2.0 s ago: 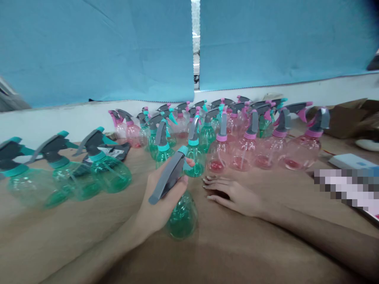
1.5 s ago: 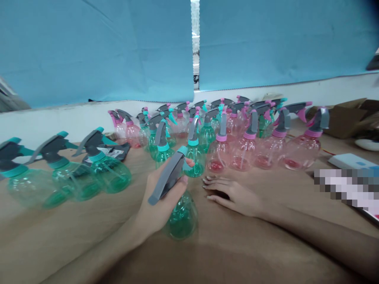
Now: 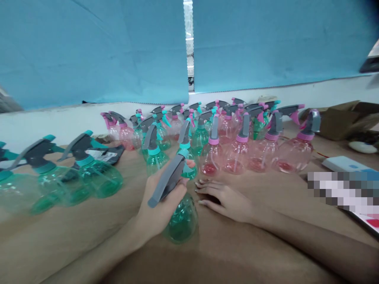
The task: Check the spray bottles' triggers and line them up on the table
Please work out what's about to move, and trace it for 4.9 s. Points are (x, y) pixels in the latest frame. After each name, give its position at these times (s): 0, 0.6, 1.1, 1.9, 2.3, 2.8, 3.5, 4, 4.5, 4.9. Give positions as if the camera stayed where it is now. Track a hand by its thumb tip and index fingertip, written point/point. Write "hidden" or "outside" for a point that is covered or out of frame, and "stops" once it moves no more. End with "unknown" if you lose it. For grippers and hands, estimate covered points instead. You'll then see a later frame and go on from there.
left hand: (185, 183)/(192, 163) (186, 181)/(191, 159) (188, 183)/(192, 162) (187, 183)/(193, 163) (185, 184)/(194, 167) (183, 181)/(190, 176) (185, 178)/(192, 162) stops

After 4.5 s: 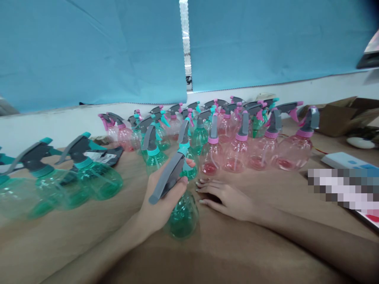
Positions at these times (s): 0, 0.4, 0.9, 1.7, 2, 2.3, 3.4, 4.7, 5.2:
green spray bottle with grey trigger head: (178, 197) (178, 197) (176, 201) (177, 197) (177, 198) (177, 199) (124, 225) (128, 173) (128, 172)
left hand: (187, 178)/(192, 163) (187, 178)/(192, 162) (181, 180)/(188, 176) (183, 177)/(188, 162) (185, 177)/(190, 164) (185, 177)/(190, 166) (134, 196)/(144, 181) (111, 200)/(114, 198) (115, 202)/(119, 203)
right hand: (204, 203)/(197, 194) (203, 203)/(196, 194) (203, 203)/(196, 194) (203, 203)/(197, 194) (203, 203)/(196, 194) (203, 203)/(196, 193) (151, 260)/(149, 209) (119, 190)/(132, 167) (123, 184)/(133, 154)

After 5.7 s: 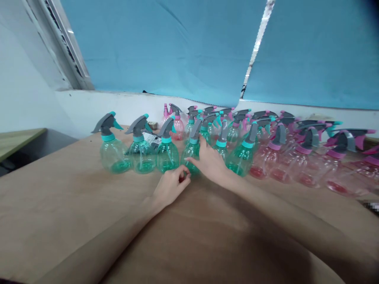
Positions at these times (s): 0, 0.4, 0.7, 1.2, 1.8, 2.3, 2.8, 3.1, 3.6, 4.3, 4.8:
green spray bottle with grey trigger head: (220, 150) (220, 150) (220, 150) (219, 152) (224, 167) (220, 176) (236, 199) (249, 197) (253, 184) stops
left hand: (187, 176)/(189, 178) (187, 178)/(190, 179) (189, 179)/(191, 180) (189, 179)/(192, 180) (194, 182)/(196, 182) (206, 177)/(203, 170) (251, 184)/(243, 160) (265, 178)/(261, 163) (260, 171)/(264, 160) (260, 168)/(262, 160) (262, 168)/(262, 168)
right hand: (189, 159)/(200, 135) (195, 164)/(203, 139) (225, 169)/(224, 159) (213, 158)/(226, 142) (216, 177)/(228, 165) (213, 201)/(216, 171) (228, 239)/(225, 184) (239, 240)/(234, 179) (269, 228)/(251, 187) (269, 224)/(249, 190) (265, 218)/(249, 190)

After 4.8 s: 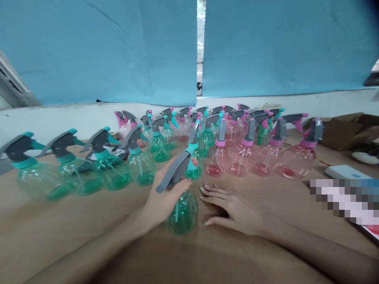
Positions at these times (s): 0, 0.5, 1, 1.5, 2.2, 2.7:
left hand: (189, 178)/(191, 177) (189, 177)/(188, 181) (190, 177)/(192, 169) (189, 177)/(192, 177) (189, 177)/(192, 168) unknown
right hand: (209, 225)/(200, 196) (209, 224)/(200, 196) (209, 217)/(199, 198) stops

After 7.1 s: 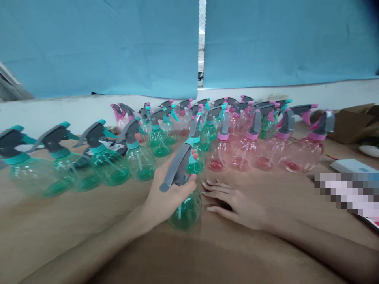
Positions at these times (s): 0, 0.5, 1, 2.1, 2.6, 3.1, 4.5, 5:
right hand: (212, 211)/(202, 193) (212, 212)/(202, 193) (212, 212)/(202, 194) (212, 211)/(202, 193) (213, 212)/(201, 194) (212, 212)/(202, 194) (212, 212)/(202, 194) (211, 223)/(202, 192)

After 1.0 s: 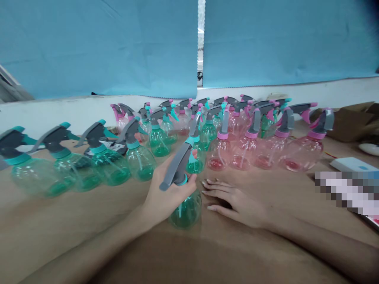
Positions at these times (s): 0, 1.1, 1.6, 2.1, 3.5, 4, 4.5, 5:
green spray bottle with grey trigger head: (182, 189) (183, 191) (184, 190) (184, 190) (182, 194) (185, 193) (179, 197) (156, 195)
left hand: (192, 174)/(196, 154) (192, 176)/(196, 153) (193, 175)/(196, 162) (194, 174)/(195, 165) (193, 177)/(197, 169) (192, 178)/(196, 161) (187, 182)/(188, 150) (162, 180)/(156, 150)
right hand: (212, 211)/(202, 193) (212, 210)/(202, 193) (213, 211)/(201, 193) (212, 210)/(202, 193) (212, 211)/(202, 193) (211, 222)/(202, 191) (166, 233)/(179, 191) (148, 222)/(156, 191)

